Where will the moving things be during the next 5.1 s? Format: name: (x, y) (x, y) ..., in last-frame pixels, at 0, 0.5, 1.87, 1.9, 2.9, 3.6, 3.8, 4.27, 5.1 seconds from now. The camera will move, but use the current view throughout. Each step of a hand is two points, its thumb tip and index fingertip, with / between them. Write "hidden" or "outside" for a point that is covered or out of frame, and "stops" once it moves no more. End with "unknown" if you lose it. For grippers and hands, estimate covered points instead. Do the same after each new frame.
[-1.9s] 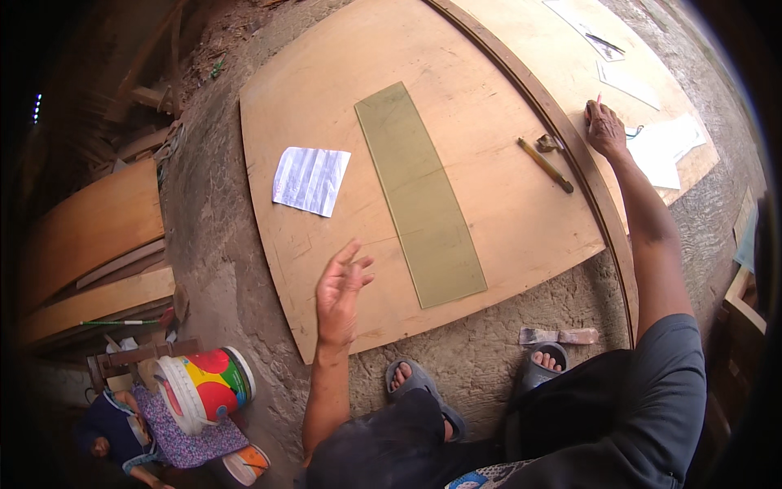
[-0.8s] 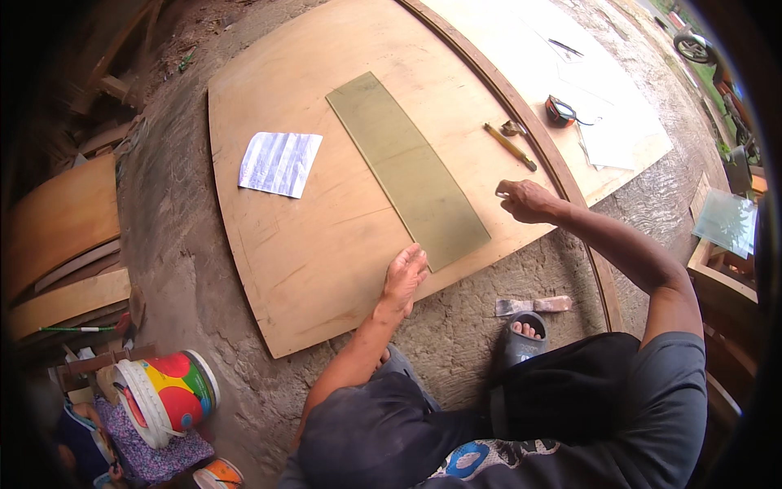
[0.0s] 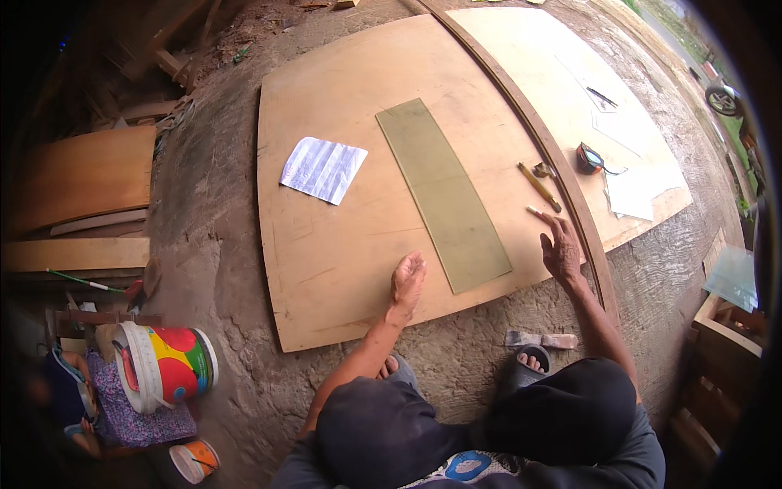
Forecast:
long wooden straightedge: (545, 141) (548, 142) (447, 172) (446, 172) (455, 177) (450, 171) (454, 175) (458, 193) (463, 209)
left hand: (424, 262)/(418, 252) (406, 266)/(398, 253) (383, 277)/(384, 261) (380, 275)/(381, 260) (346, 283)/(345, 268) (388, 201)/(383, 180) (409, 176)/(394, 162) (453, 181)/(405, 163) (458, 193)/(419, 168)
right hand: (543, 238)/(544, 214) (592, 295)/(611, 265) (513, 351)/(509, 331) (514, 353)/(510, 333) (505, 365)/(519, 328) (499, 383)/(515, 338) (497, 377)/(517, 335) (491, 382)/(517, 345) (497, 379)/(522, 349)

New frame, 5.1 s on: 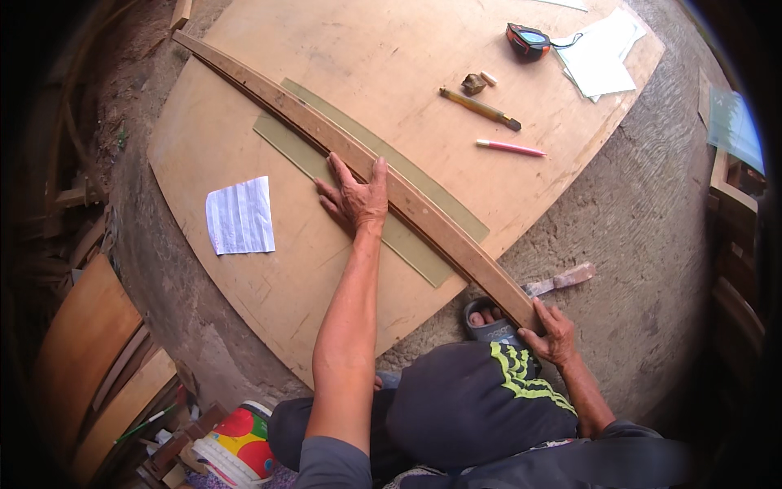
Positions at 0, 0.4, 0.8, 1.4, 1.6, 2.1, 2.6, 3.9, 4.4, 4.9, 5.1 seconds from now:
right hand: (521, 335)/(536, 296) (517, 331)/(532, 289) (474, 284)/(485, 240) stops

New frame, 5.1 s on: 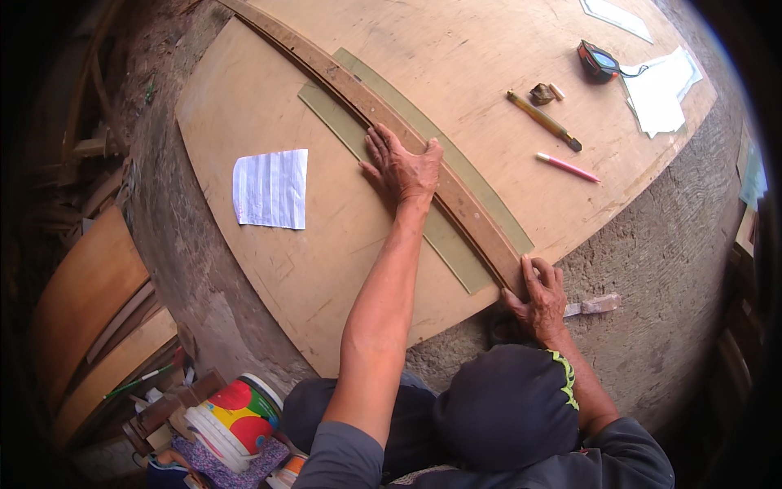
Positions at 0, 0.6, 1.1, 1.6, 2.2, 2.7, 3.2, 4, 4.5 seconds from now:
left hand: (434, 142)/(372, 126) (432, 142)/(371, 126) (431, 143)/(372, 126) (434, 138)/(380, 118) (436, 160)/(381, 120) (434, 157)/(382, 118) stops

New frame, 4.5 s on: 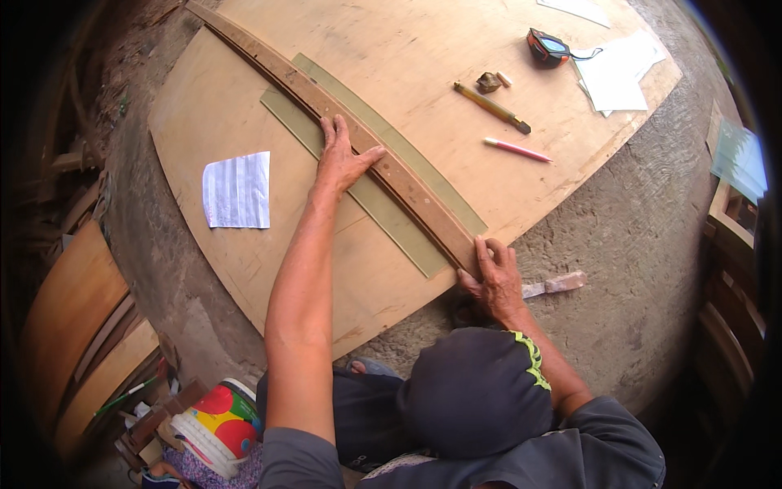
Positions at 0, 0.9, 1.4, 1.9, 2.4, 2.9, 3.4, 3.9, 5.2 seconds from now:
long wooden straightedge: (393, 175) (393, 173) (397, 177) (402, 178) (404, 174) (407, 175) (405, 175) (404, 172) (392, 156)
brass glass cutter: (492, 108) (492, 108) (492, 108) (488, 104) (511, 257) (505, 267) (505, 265) (425, 157) (320, 59)
left hand: (384, 151)/(333, 115) (387, 153)/(335, 121) (384, 160)/(335, 115) (390, 162)/(339, 115) (391, 158)/(339, 113) (393, 158)/(339, 113) (395, 160)/(342, 115) (401, 159)/(348, 117) (413, 162)/(357, 119)
right hand: (465, 275)/(479, 236) (468, 273)/(482, 235) (485, 226)/(489, 202) (505, 121)/(500, 106) (496, 252)/(497, 240) (489, 257)/(494, 246) (495, 254)/(490, 242) (407, 154)/(403, 142) (302, 60)/(306, 60)

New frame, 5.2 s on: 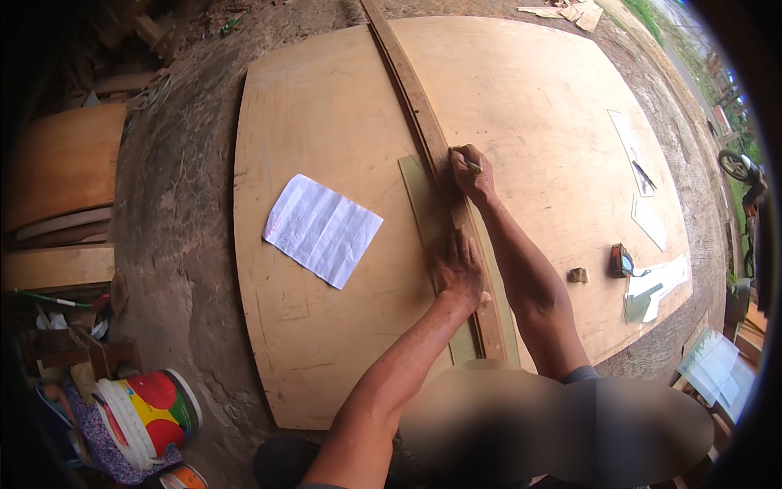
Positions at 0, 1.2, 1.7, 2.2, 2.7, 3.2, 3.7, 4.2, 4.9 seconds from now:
long wooden straightedge: (477, 287) (477, 293) (477, 295) (478, 298) (479, 301) (479, 300) (479, 302) (481, 311) (469, 284)
brass glass cutter: (467, 161) (463, 164) (462, 160) (461, 157) (461, 158) (462, 160) (497, 252) (523, 396) (508, 410)
right hand: (454, 151)/(454, 152) (452, 153)/(452, 154) (451, 153)/(451, 155) (452, 152)/(451, 152) (452, 153)/(450, 155) (454, 155)/(452, 156) (483, 237)/(484, 236) (511, 385)/(513, 377) (512, 407)/(518, 395)

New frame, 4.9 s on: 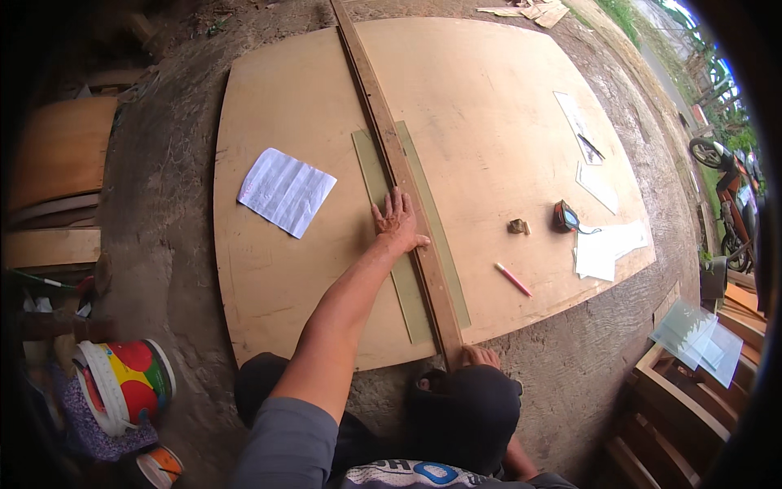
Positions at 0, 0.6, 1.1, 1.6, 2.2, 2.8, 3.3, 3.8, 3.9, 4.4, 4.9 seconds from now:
long wooden straightedge: (422, 244) (418, 221) (498, 233) (540, 228) (549, 266) stops
green-tinted glass strip: (411, 227) (411, 227) (411, 227) (411, 227) (411, 227) (398, 230) (398, 241) (417, 257) stops
brass glass cutter: (462, 356) (453, 365) (517, 350) (548, 316) (492, 279) (495, 281) (495, 283) (495, 274) stops
left hand: (425, 244)/(402, 191) (430, 229)/(402, 203) (464, 237)/(448, 217) (457, 279)/(456, 263) (434, 257)/(428, 238) (377, 149)/(361, 135) (383, 140)/(367, 128) (442, 234)/(433, 221) (475, 311)/(474, 310) (444, 354)/(449, 355) (442, 351)/(452, 355)
right hand: (466, 353)/(471, 341) (446, 373)/(471, 347) (498, 360)/(519, 341) (546, 323)/(560, 309) (480, 282)/(478, 275) (487, 280)/(485, 263) (487, 284)/(485, 265) (487, 273)/(487, 257) (487, 273)/(490, 258) (470, 351)/(466, 352) (457, 350)/(456, 354)

